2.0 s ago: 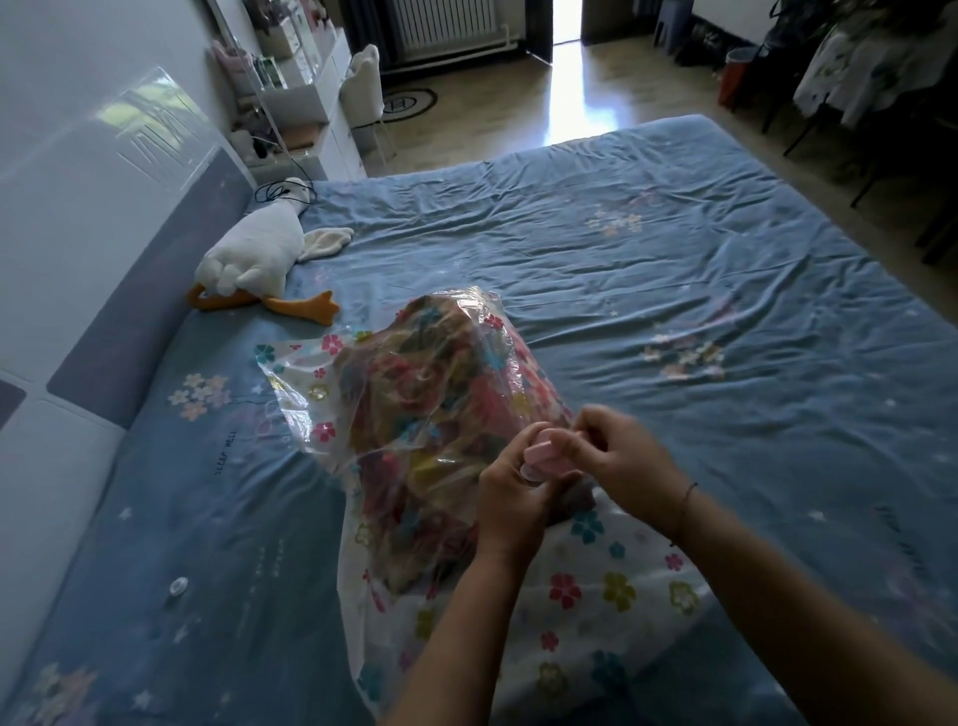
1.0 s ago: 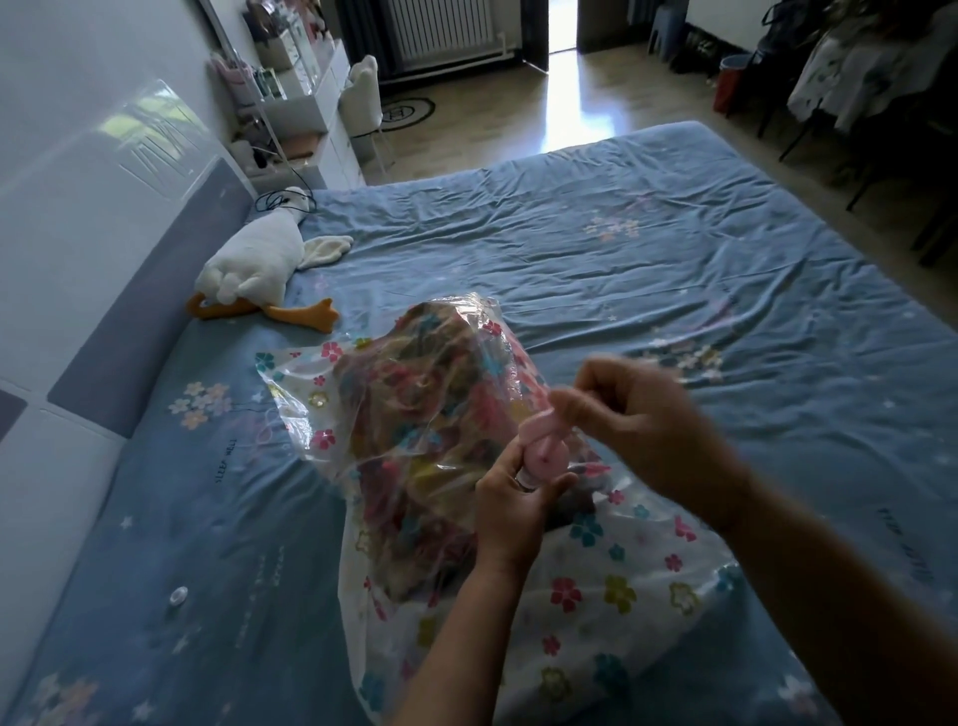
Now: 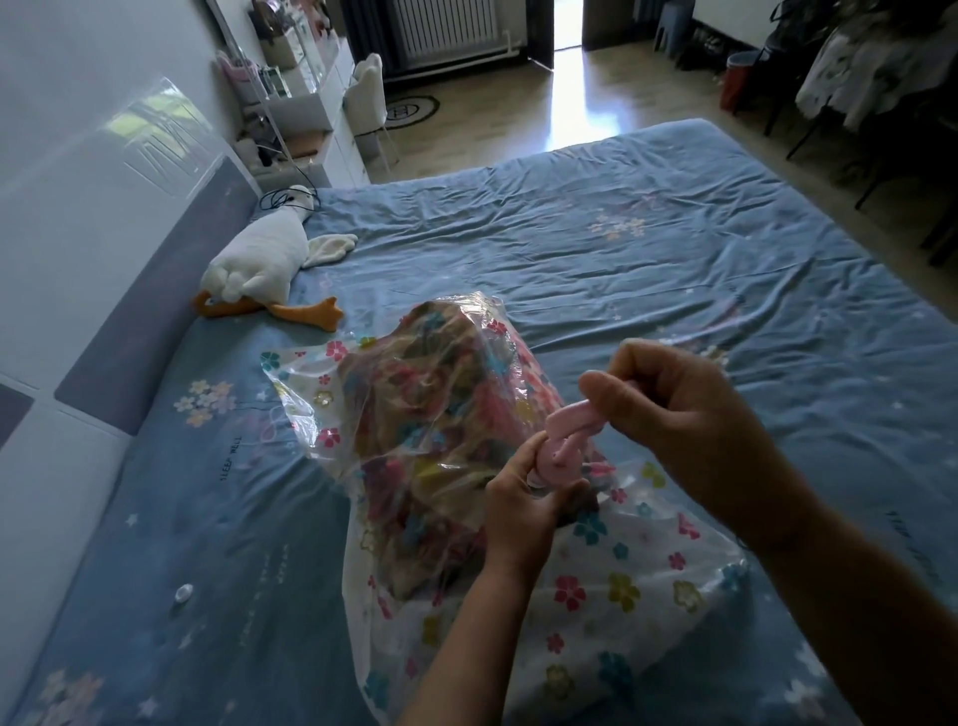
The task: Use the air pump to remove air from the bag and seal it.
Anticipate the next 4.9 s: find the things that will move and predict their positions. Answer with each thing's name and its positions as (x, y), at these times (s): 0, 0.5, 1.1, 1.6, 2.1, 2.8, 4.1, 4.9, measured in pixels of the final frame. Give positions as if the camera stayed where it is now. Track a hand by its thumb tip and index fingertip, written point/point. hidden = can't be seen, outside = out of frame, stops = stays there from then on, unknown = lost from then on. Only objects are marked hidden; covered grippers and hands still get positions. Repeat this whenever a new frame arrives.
right hand: (570, 383)/(608, 412) (567, 393)/(607, 424) (561, 420)/(596, 445) (563, 395)/(600, 425) (555, 393)/(593, 420) (544, 436)/(571, 455) (564, 370)/(610, 413) (543, 422)/(577, 447)

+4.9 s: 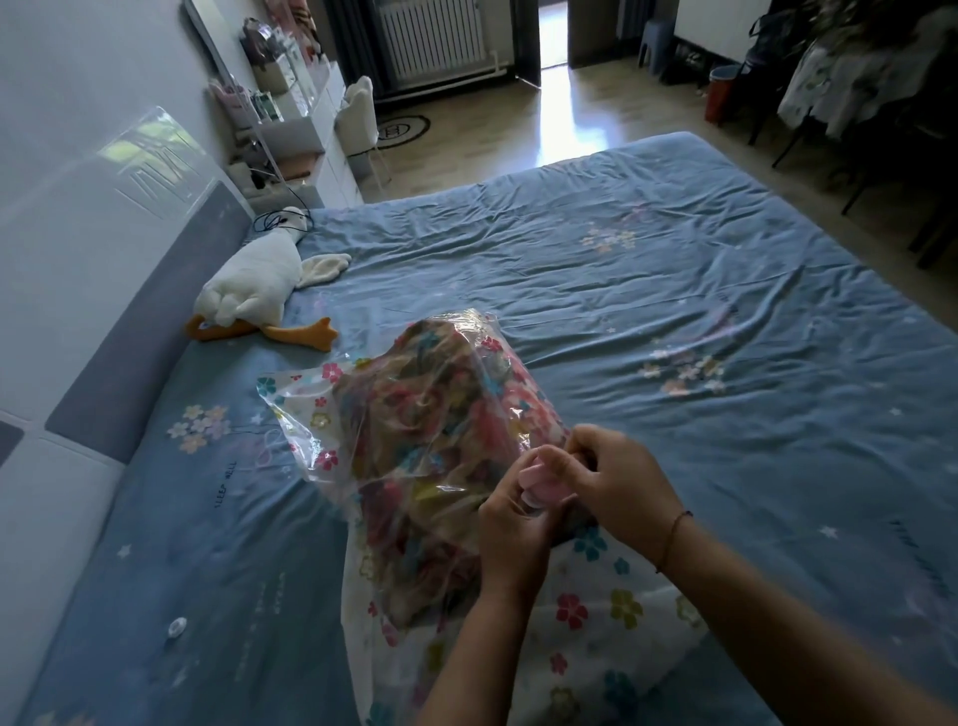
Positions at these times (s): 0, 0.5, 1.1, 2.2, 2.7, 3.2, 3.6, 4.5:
right hand: (537, 447)/(572, 472) (540, 448)/(571, 474) (540, 428)/(583, 458) (552, 410)/(587, 435) (537, 417)/(582, 444) (543, 437)/(583, 460) (549, 467)/(579, 484) (545, 472)/(575, 481)

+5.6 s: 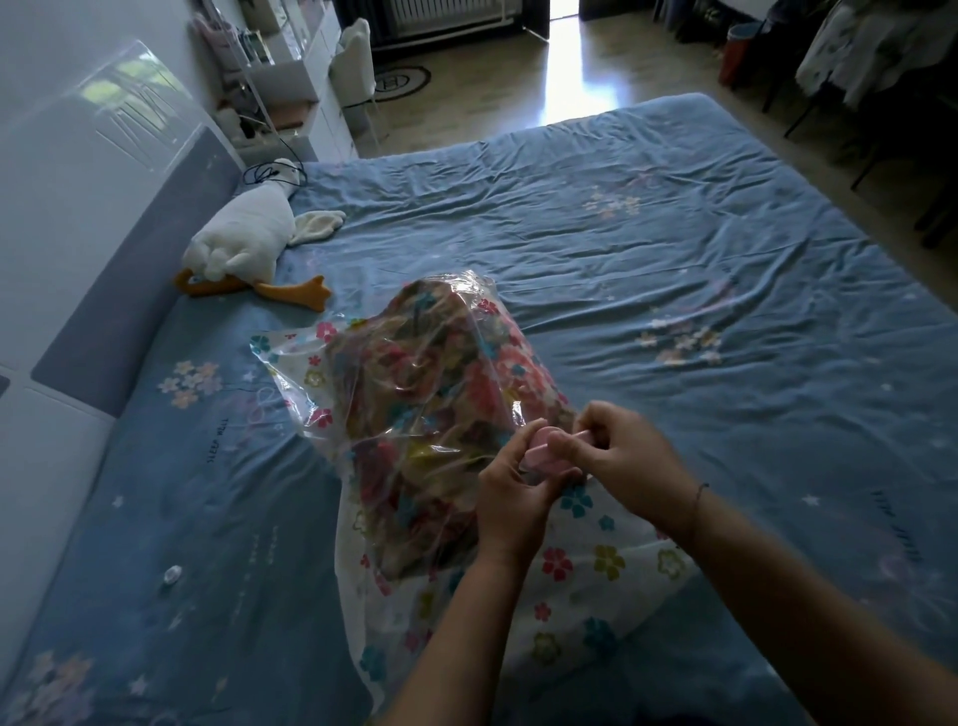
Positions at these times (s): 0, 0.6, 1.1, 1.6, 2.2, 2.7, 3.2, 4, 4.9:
right hand: (541, 437)/(572, 446) (537, 426)/(570, 436) (536, 420)/(564, 425) (530, 418)/(562, 420) (556, 400)/(573, 395) (573, 419)/(579, 406) (573, 404)/(578, 393) (540, 433)/(557, 430) (541, 431)/(561, 428)

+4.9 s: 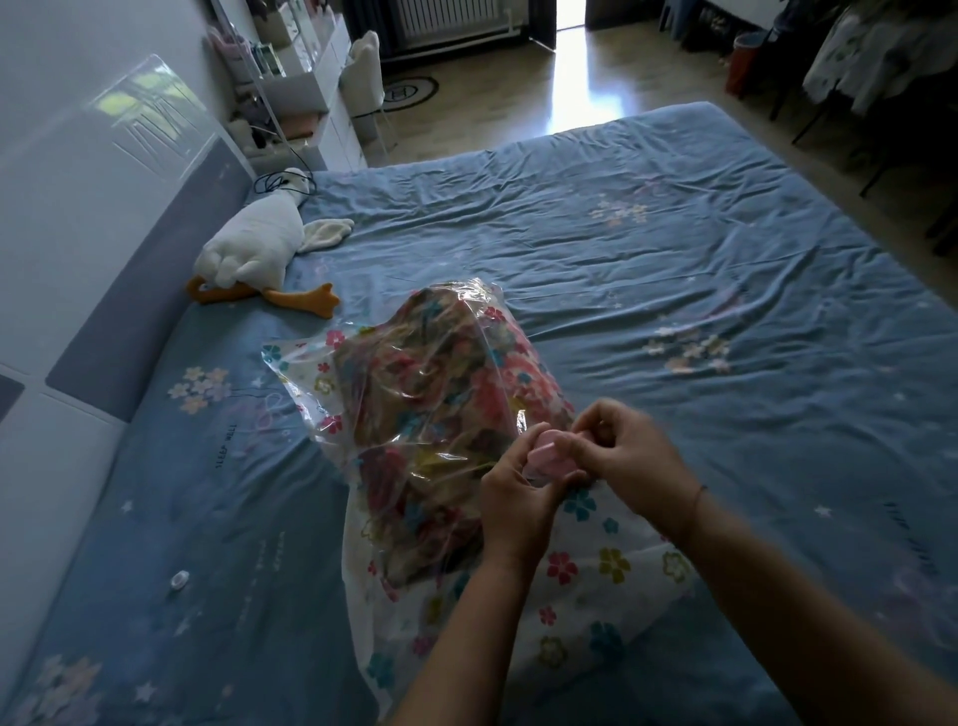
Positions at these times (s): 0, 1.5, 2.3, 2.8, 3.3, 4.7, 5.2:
left hand: (585, 469)/(549, 428) (580, 467)/(547, 428) (584, 465)/(547, 423) (584, 468)/(552, 427) (582, 471)/(553, 424) (580, 464)/(545, 427) (565, 480)/(535, 443)
right hand: (549, 440)/(569, 437) (549, 431)/(562, 430) (551, 398)/(571, 408) (547, 416)/(581, 450) (546, 423)/(576, 453) (542, 433)/(568, 453) (551, 386)/(580, 419)

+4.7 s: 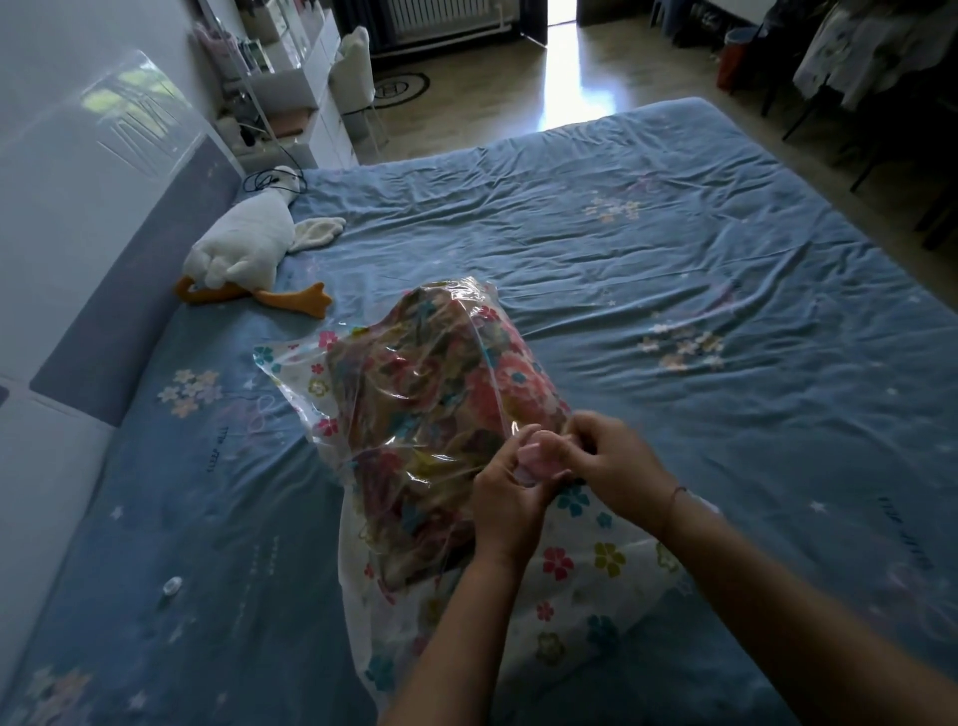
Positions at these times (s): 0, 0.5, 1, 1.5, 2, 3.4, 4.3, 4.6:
left hand: (577, 466)/(541, 428) (562, 482)/(531, 444) (574, 467)/(549, 437) (574, 467)/(559, 444) (566, 478)/(540, 446) (572, 468)/(550, 438) (565, 473)/(551, 443) (563, 469)/(543, 432)
right hand: (538, 435)/(565, 455) (547, 390)/(577, 422) (562, 395)/(591, 425) (562, 442)/(592, 464) (561, 443)/(586, 474) (547, 420)/(573, 456) (559, 416)/(581, 453) (579, 381)/(585, 424)

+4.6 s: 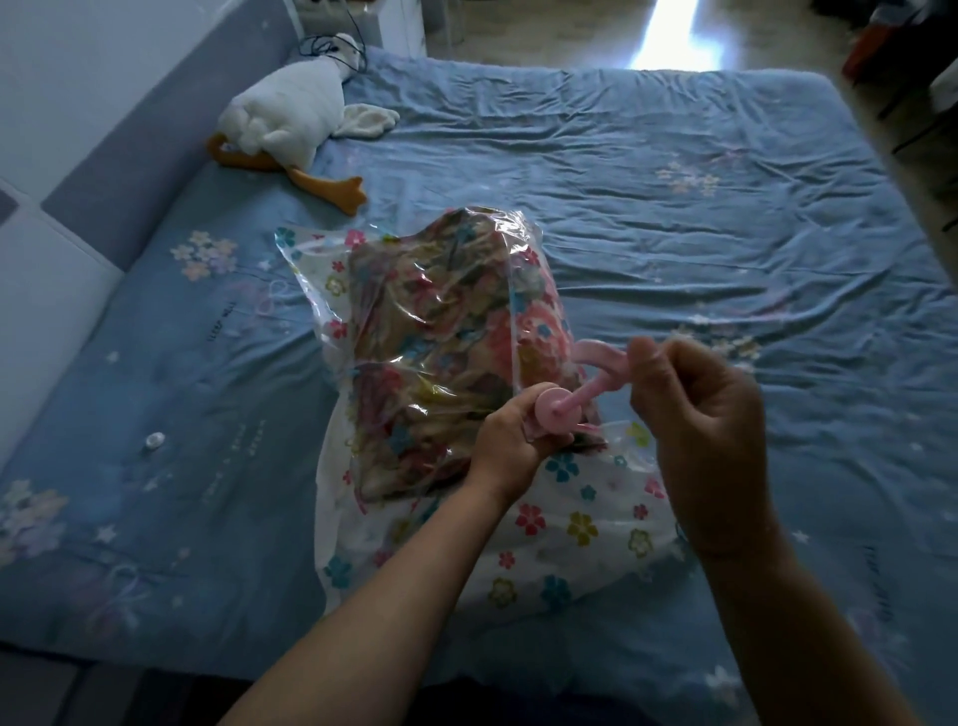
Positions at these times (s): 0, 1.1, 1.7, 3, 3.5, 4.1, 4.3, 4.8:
right hand: (643, 345)/(627, 395) (579, 391)/(588, 435) (573, 390)/(585, 436) (564, 394)/(573, 431) (562, 402)/(576, 437) (575, 372)/(593, 417) (616, 349)/(623, 404) (596, 368)/(606, 411)

